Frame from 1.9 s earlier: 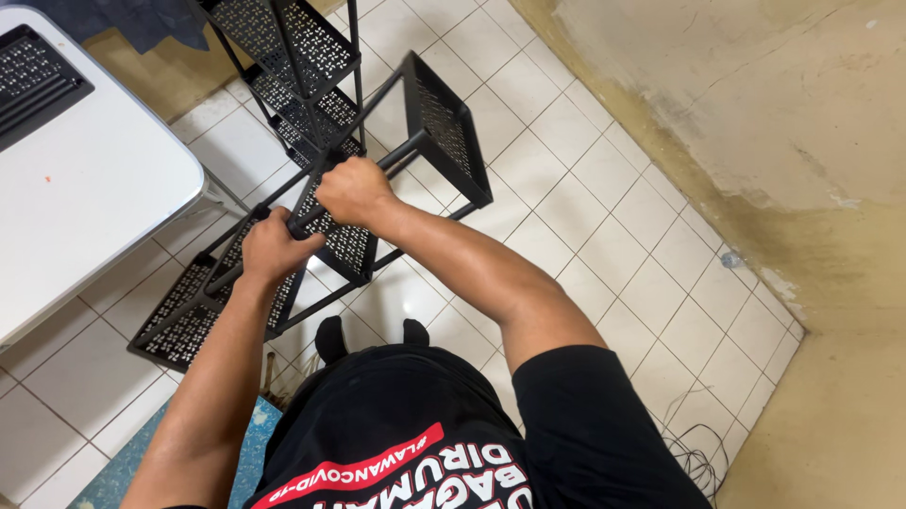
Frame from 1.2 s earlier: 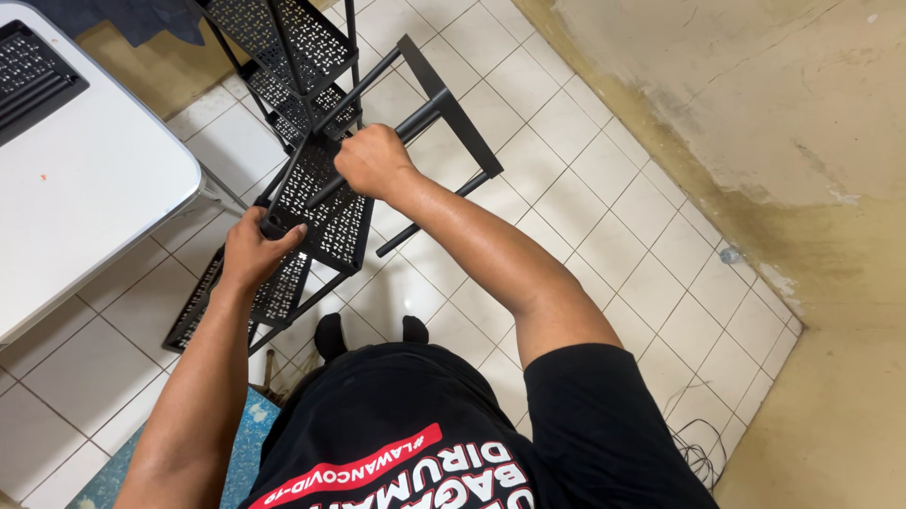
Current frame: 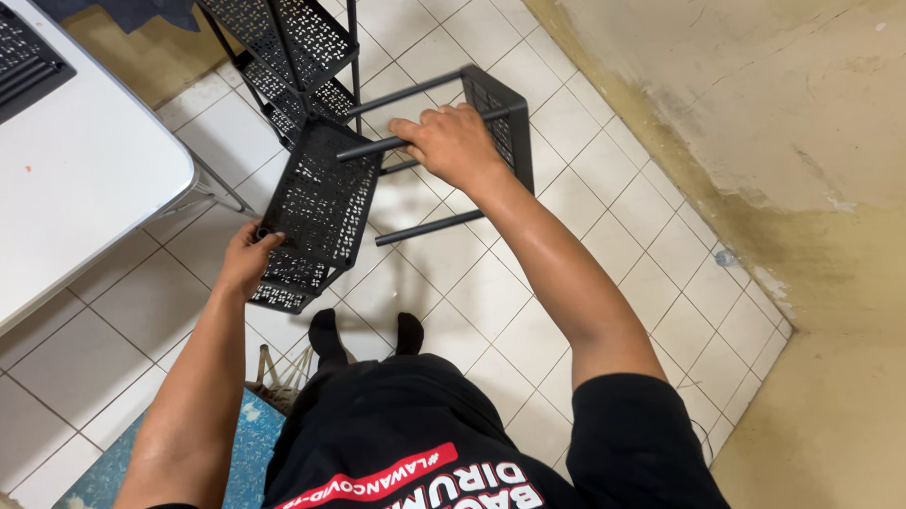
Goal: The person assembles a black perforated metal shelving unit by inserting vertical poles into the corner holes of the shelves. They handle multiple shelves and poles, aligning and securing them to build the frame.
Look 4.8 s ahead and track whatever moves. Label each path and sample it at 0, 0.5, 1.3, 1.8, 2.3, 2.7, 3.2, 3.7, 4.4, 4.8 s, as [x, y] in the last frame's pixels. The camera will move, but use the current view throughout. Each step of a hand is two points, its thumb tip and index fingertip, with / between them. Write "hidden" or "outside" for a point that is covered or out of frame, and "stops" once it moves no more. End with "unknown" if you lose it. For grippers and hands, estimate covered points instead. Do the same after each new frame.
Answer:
black shelf with four poles: [488, 141] [524, 161] [529, 165] [496, 178] [484, 192] [489, 191] [399, 233] [268, 304] outside outside
short black tiered rack: [311, 219] [346, 207] [357, 202] [357, 203] [364, 199] stops
left hand: [281, 235]/[279, 224] [303, 231]/[305, 220] [316, 219]/[313, 211] [324, 225]/[314, 206] [325, 206]/[321, 201] [326, 185]/[329, 178] [376, 298]/[371, 238] [241, 329]/[240, 314] outside outside
right hand: [404, 150]/[395, 128] [435, 155]/[434, 132] [446, 152]/[434, 133] [429, 169]/[406, 148] [415, 183]/[397, 171] [413, 152]/[417, 129] [400, 133]/[401, 123] [251, 201]/[239, 179] [48, 332]/[8, 309] outside

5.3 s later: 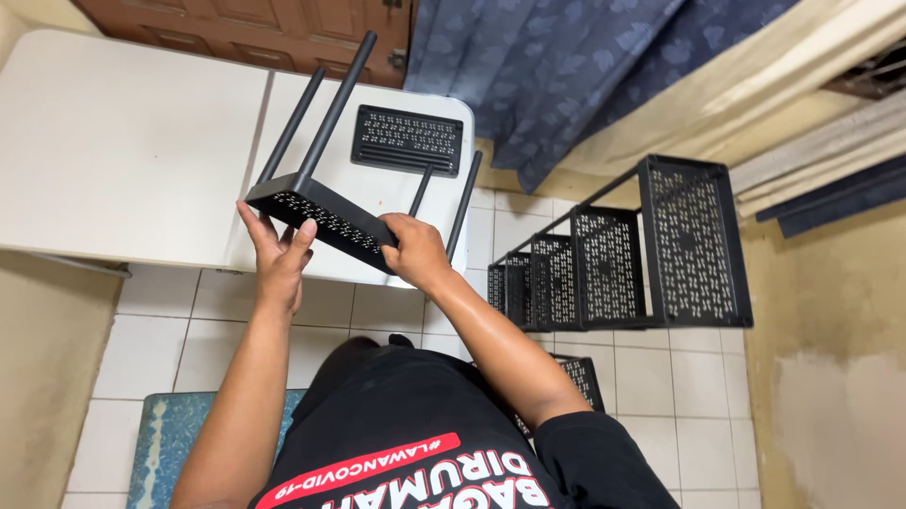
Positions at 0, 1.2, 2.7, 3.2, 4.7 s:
black shelf with four poles: [328, 219] [231, 116] [231, 106] [208, 89] [299, 150]
left hand: [311, 225]/[238, 198] [209, 106]/[198, 75] [217, 91]/[207, 58] [206, 83]/[206, 66] [304, 162]/[308, 159]
right hand: [386, 243]/[379, 224] [246, 158]/[252, 111] [249, 56]/[251, 60] [223, 74]/[235, 98] [314, 179]/[321, 205]

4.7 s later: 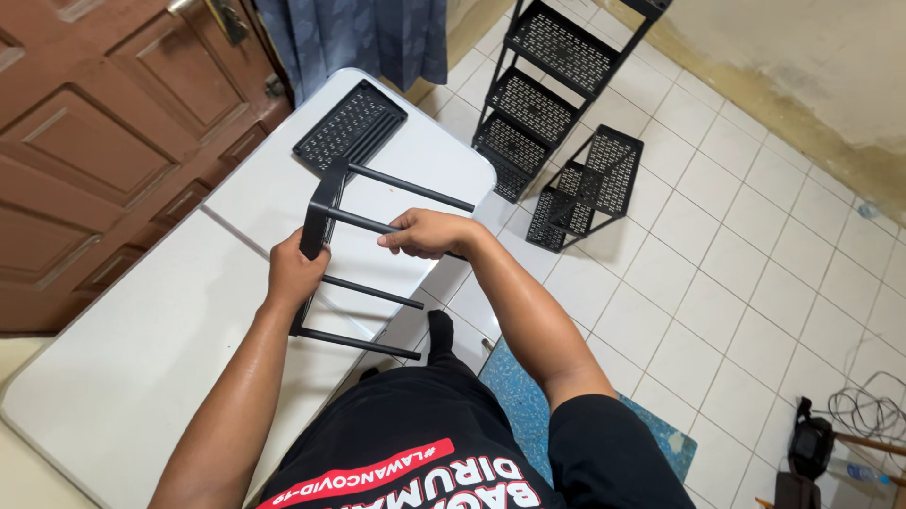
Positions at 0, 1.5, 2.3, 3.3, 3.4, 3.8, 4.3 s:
black shelf with four poles: [323, 240] [435, 164] [442, 151] [474, 137] [485, 134] [508, 141] [519, 129]
left hand: [326, 247]/[324, 242] [423, 183]/[426, 177] [426, 176]/[427, 173] [455, 164]/[456, 161] [463, 161]/[465, 158] [487, 171]/[491, 163] [495, 159]/[498, 156]
right hand: [375, 243]/[397, 255] [486, 154]/[504, 178] [488, 155]/[500, 175] [532, 139]/[538, 166] [544, 136]/[551, 173] [565, 145]/[576, 177] [579, 136]/[577, 153]

